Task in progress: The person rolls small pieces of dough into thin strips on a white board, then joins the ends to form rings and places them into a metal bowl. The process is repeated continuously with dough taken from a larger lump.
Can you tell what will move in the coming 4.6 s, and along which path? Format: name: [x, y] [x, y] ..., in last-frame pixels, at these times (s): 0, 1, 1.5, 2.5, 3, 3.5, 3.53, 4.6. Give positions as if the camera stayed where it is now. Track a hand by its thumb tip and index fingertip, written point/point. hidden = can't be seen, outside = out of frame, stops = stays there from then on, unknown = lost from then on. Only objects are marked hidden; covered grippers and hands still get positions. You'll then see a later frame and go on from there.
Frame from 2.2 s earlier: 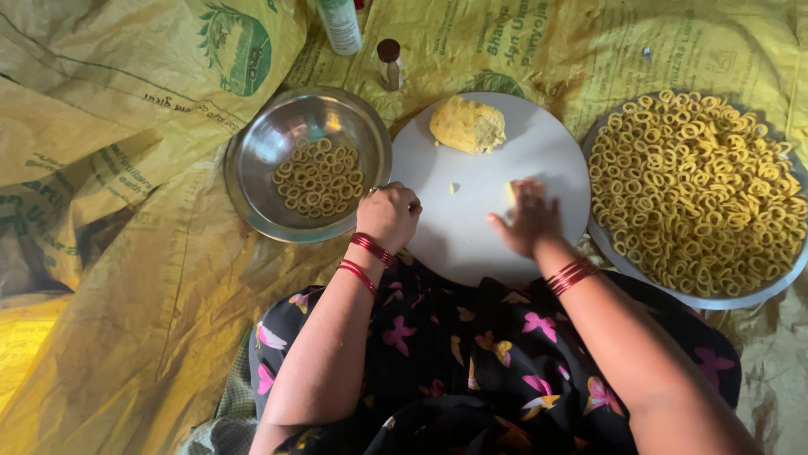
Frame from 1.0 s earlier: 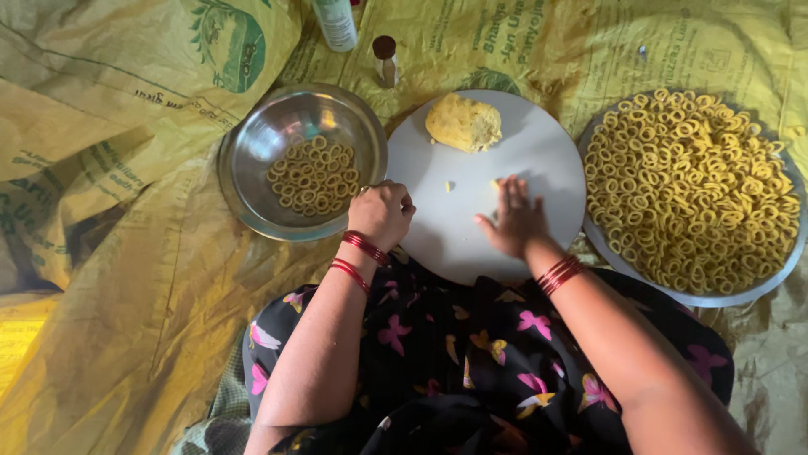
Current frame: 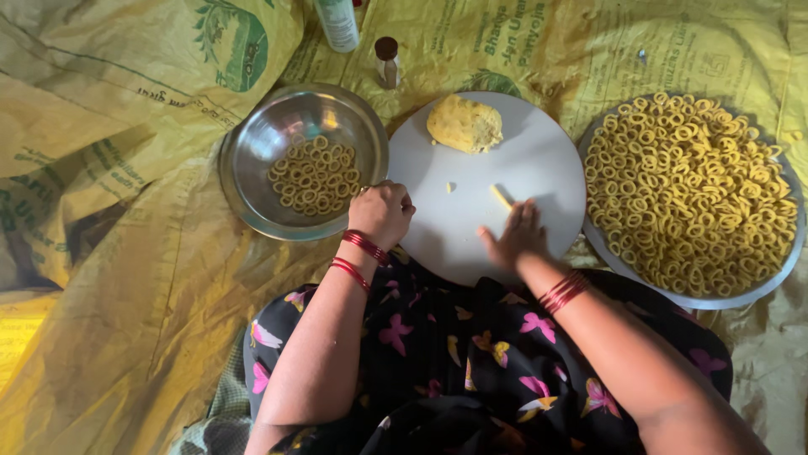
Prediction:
small yellow dough strip: [502, 198] [502, 195] [486, 212] [490, 215] [496, 191] [485, 204] [489, 200] [497, 189]
right hand: [480, 227]/[522, 200] [484, 215]/[523, 192] [447, 258]/[478, 223] [445, 263]/[471, 228] [474, 225]/[502, 190] [457, 241]/[482, 207] [464, 233]/[490, 200] [480, 221]/[512, 182]

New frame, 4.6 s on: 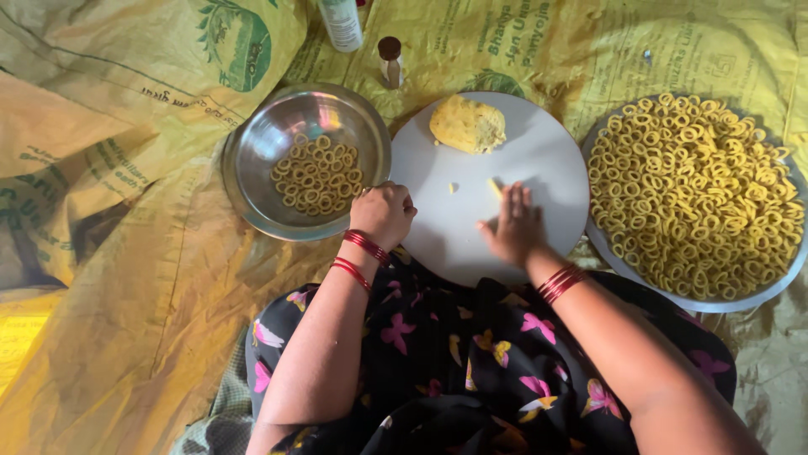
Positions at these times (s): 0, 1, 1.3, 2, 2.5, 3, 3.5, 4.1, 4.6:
small yellow dough strip: [496, 190] [501, 197] [513, 194] [501, 194] [491, 196] [485, 201] [487, 201] [498, 193] [505, 191]
right hand: [479, 221]/[511, 183] [480, 246]/[506, 210] [500, 230]/[530, 199] [482, 243]/[507, 207] [473, 249]/[496, 212] [470, 255]/[491, 219] [475, 252]/[495, 217] [489, 238]/[512, 205] [503, 233]/[509, 210]

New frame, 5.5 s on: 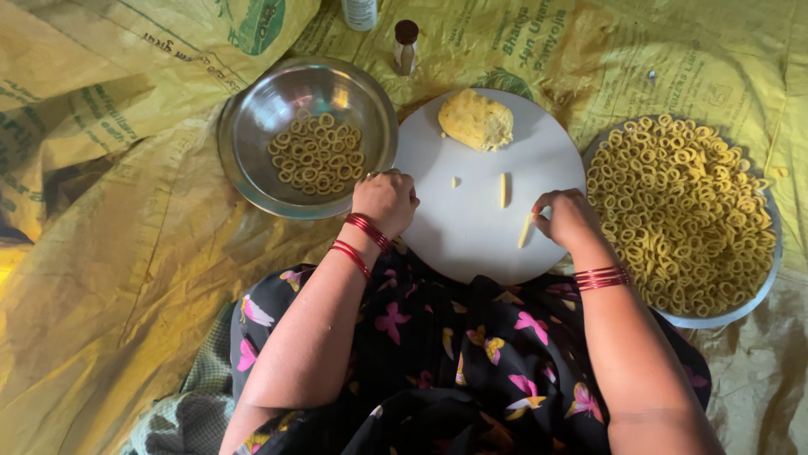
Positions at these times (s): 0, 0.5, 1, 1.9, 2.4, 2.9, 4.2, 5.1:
small yellow dough strip: [525, 231] [519, 227] [519, 227] [556, 202] stops
right hand: [537, 219]/[537, 212] [526, 217]/[536, 228] [593, 171]/[589, 172] [567, 198]/[565, 190] [528, 214]/[513, 199] [521, 221]/[511, 199] [464, 231]/[493, 195] [464, 228]/[492, 187]

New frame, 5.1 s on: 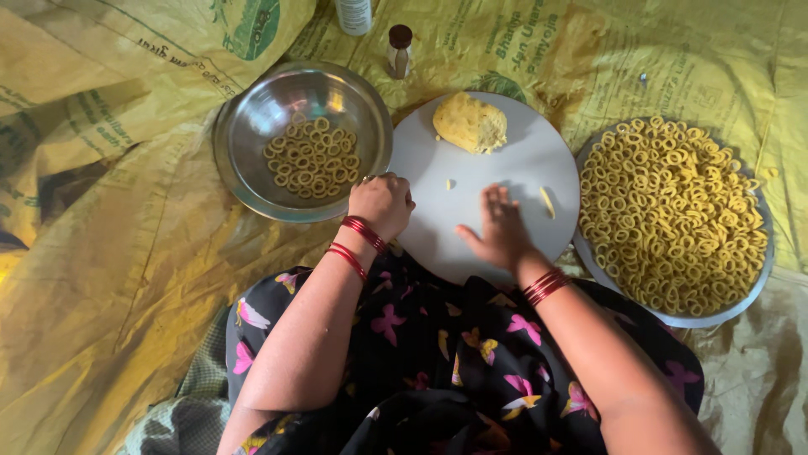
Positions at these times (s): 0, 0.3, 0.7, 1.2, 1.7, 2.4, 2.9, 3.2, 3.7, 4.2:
small yellow dough strip: [495, 193] [496, 192] [483, 193] [466, 194] [474, 192] [468, 192] [496, 192] [480, 195] [473, 206] [511, 200]
right hand: [460, 229]/[487, 187] [476, 219]/[503, 182] [442, 239]/[463, 198] [439, 242]/[459, 197] [446, 241]/[472, 200] [444, 243]/[466, 200] [475, 232]/[509, 192] [459, 245]/[484, 204] [448, 259]/[474, 220] [528, 209]/[560, 181]

